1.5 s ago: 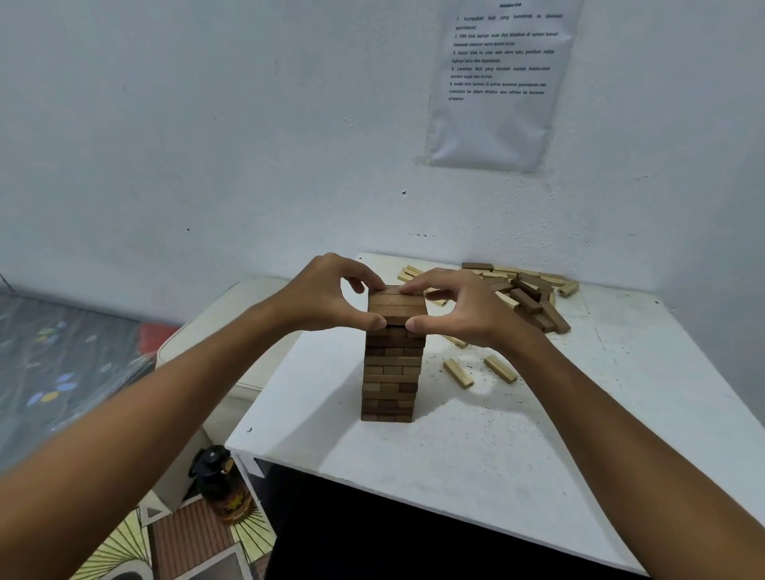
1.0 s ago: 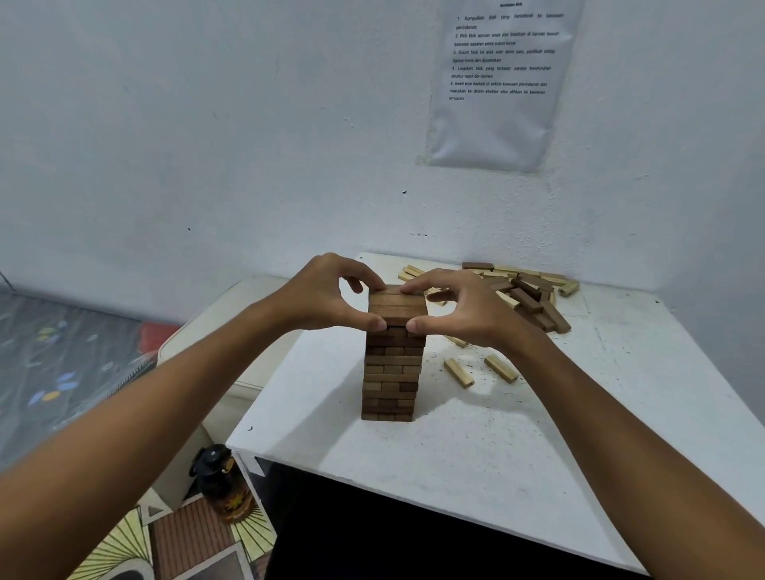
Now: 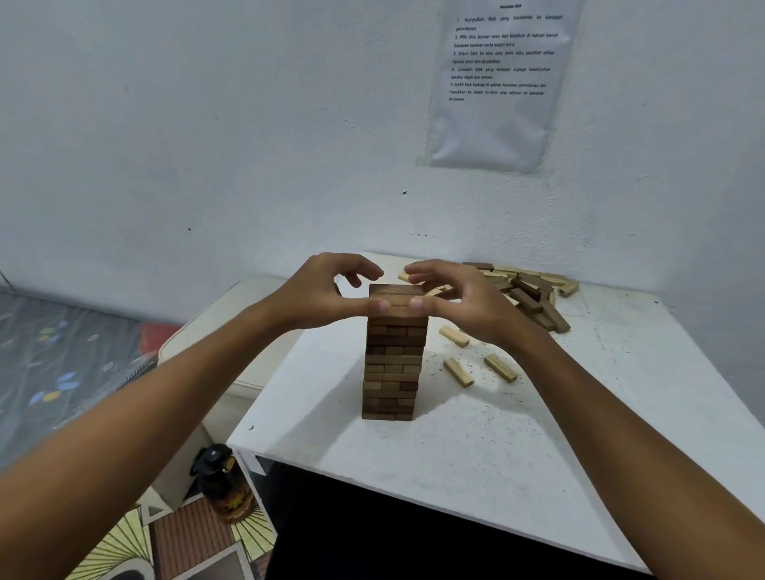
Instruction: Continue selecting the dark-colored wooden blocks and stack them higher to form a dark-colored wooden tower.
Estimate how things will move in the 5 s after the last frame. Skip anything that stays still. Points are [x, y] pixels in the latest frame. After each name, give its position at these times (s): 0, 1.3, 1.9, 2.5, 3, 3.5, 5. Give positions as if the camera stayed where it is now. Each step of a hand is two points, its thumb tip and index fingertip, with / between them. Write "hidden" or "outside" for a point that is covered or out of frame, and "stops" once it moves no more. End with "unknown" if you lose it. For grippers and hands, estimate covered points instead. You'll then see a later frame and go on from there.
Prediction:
grey-brown wooden block: hidden [498, 267] [488, 279] [485, 282] [484, 284] [466, 261] [476, 444]
light brown wooden block: hidden [504, 273] [497, 285] [495, 288] [490, 293] [474, 269] [491, 452]
dark brown wooden block: hidden hidden hidden [535, 276] [531, 280] [519, 274] [525, 461]
left hand: [387, 300]/[385, 274] [452, 235]/[456, 235] [483, 289]/[506, 270] [476, 302]/[512, 277] [472, 303]/[505, 285] [461, 287]/[484, 260] [493, 489]/[497, 419]
right hand: [410, 300]/[403, 269] [543, 259]/[538, 252] [507, 288]/[510, 273] [542, 277]/[533, 262] [523, 288]/[520, 268] [511, 277]/[509, 257] [519, 433]/[525, 434]

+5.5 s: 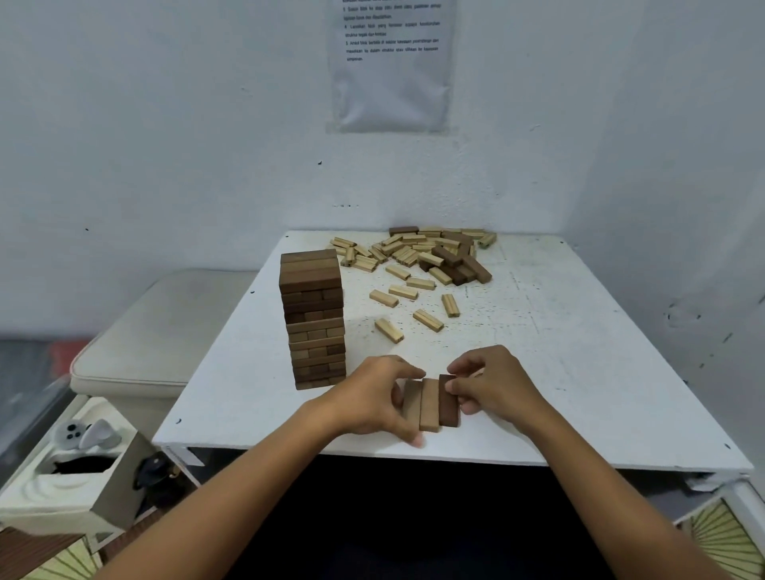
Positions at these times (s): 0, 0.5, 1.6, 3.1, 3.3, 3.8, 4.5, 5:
grey-brown wooden block: [411, 402] [413, 403] [411, 404] [385, 333] [340, 281] [277, 234] [290, 253] [291, 256]
light brown wooden block: [429, 404] [430, 404] [429, 405] [409, 333] [365, 280] [300, 232] [308, 251] [310, 254]
dark brown wooden block: [448, 401] [448, 399] [448, 406] [433, 330] [390, 276] [321, 227] [327, 247] [328, 250]
left hand: [429, 437]/[424, 367] [434, 432]/[432, 357] [430, 433]/[422, 369] [416, 373]/[384, 302] [372, 320]/[337, 246] [299, 254]/[277, 203] [307, 270]/[291, 228] [307, 273]/[292, 231]
right hand: [450, 386]/[451, 375] [442, 425]/[433, 360] [444, 437]/[435, 362] [422, 367]/[401, 296] [377, 315]/[360, 246] [308, 255]/[295, 206] [314, 271]/[301, 231] [316, 274]/[302, 232]

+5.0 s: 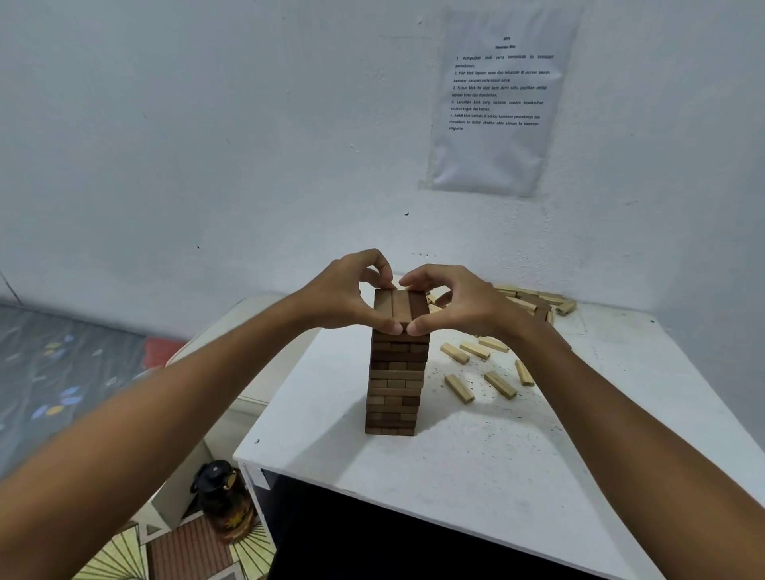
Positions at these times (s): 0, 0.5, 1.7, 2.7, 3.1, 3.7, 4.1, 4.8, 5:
medium brown wooden block: hidden hidden hidden [523, 314] [523, 314] [498, 283] [471, 286] [450, 307] [448, 310]
left hand: [402, 327]/[390, 284] [402, 328]/[392, 286] [416, 291]/[403, 272] [517, 252]/[513, 244] [495, 294]/[499, 287] [491, 278]/[485, 278] [469, 280]/[469, 276] [446, 302]/[449, 296] [445, 304]/[449, 298]
right hand: [407, 327]/[397, 285] [407, 327]/[397, 282] [412, 296]/[407, 271] [561, 262]/[557, 254] [536, 305]/[531, 298] [494, 288]/[498, 282] [511, 290]/[506, 283] [506, 318]/[504, 302] [492, 327]/[506, 317]

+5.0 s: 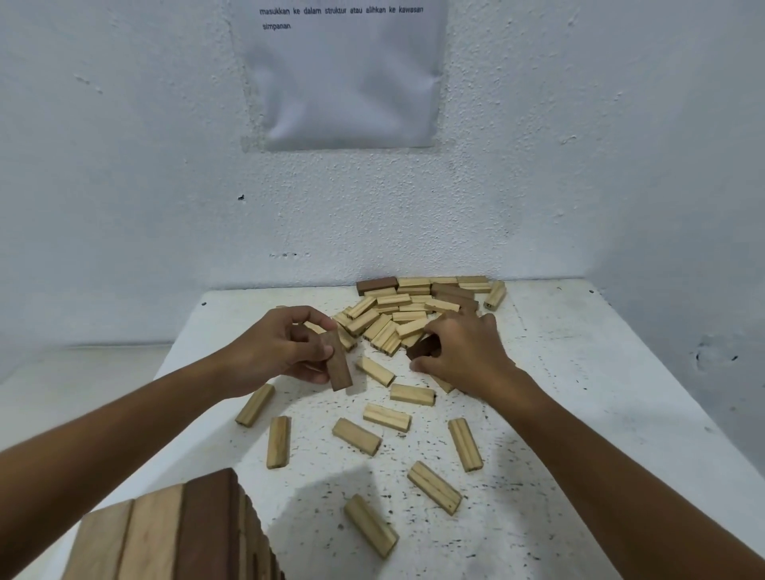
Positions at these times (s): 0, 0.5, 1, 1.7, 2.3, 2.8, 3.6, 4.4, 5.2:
medium brown wooden block: [336, 360] [324, 357] [284, 337] outside outside outside outside outside outside
dark reddish-brown wooden block: [423, 348] [471, 399] [463, 379] outside outside outside outside outside outside
dark brown wooden block: hidden hidden [457, 355] [596, 569] outside outside outside outside outside
left hand: [329, 353]/[335, 337] [321, 348]/[335, 333] [282, 325]/[301, 308] outside/[492, 534] outside outside outside outside outside
right hand: [408, 359]/[424, 334] [414, 363]/[411, 340] [444, 368]/[445, 356] [489, 510]/[497, 505] outside outside outside outside outside

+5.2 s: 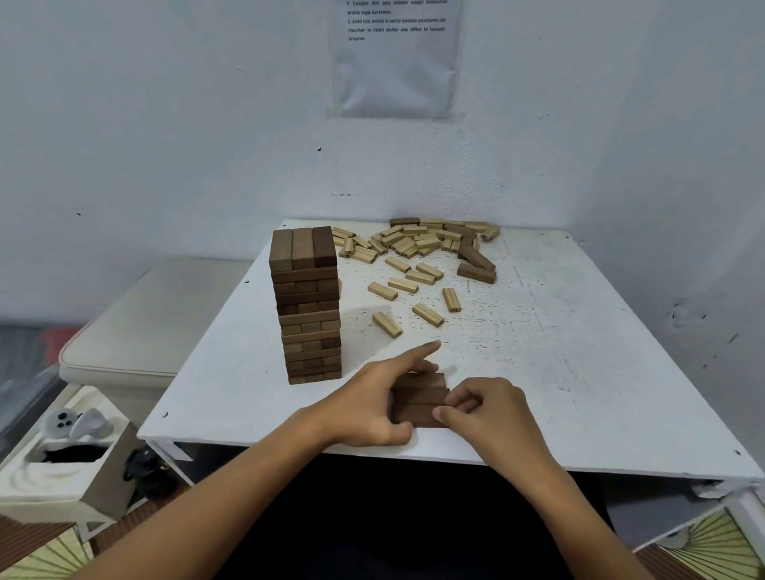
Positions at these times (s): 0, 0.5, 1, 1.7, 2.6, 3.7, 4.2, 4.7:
medium brown wooden block: [421, 380] [421, 380] [420, 380] [426, 381] [420, 379] [420, 382] [434, 348] [375, 203]
dark reddish-brown wooden block: [420, 396] [422, 396] [421, 396] [426, 397] [422, 395] [421, 398] [437, 364] [378, 220]
dark brown wooden block: [417, 414] [422, 415] [422, 415] [425, 415] [420, 413] [422, 417] [439, 383] [382, 240]
left hand: [412, 427]/[438, 342] [403, 342]/[402, 311] [382, 338]/[396, 314] [423, 369]/[426, 341] [406, 417]/[410, 382] [414, 424]/[415, 372] [427, 398]/[427, 341] [366, 258]/[371, 204]
right hand: [433, 408]/[442, 411] [469, 333]/[452, 319] [467, 340]/[441, 318] [439, 347]/[433, 333] [439, 427]/[430, 367] [432, 432]/[422, 381] [454, 401]/[439, 346] [404, 263]/[385, 205]

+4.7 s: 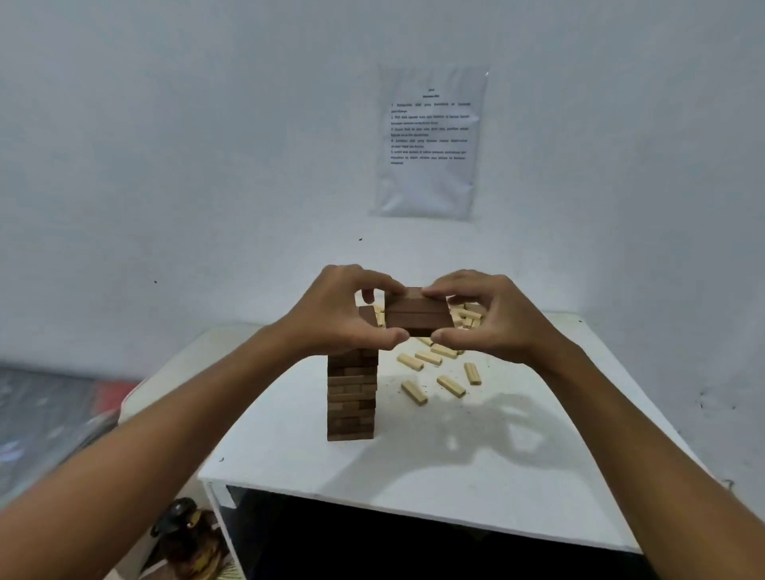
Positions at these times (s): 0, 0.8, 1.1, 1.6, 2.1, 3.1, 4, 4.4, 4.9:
medium brown wooden block: [414, 294] [353, 296] stops
dark reddish-brown wooden block: [416, 306] [354, 303] [353, 305] stops
dark brown wooden block: [418, 321] [354, 312] [353, 315] [352, 316] stops
left hand: [407, 333]/[409, 293] [347, 320]/[349, 295] [347, 321]/[347, 299] [346, 321]/[347, 300] [344, 324]/[345, 300] [342, 290]/[345, 286] [521, 303]/[516, 281] [507, 360]/[500, 346] [523, 351]/[496, 350]
right hand: [434, 338]/[420, 295] [365, 321]/[357, 295] [362, 323]/[355, 296] [363, 323]/[354, 297] [362, 325]/[355, 297] [360, 303]/[357, 285] [526, 290]/[520, 281] [536, 340]/[531, 336] [492, 323]/[499, 329]

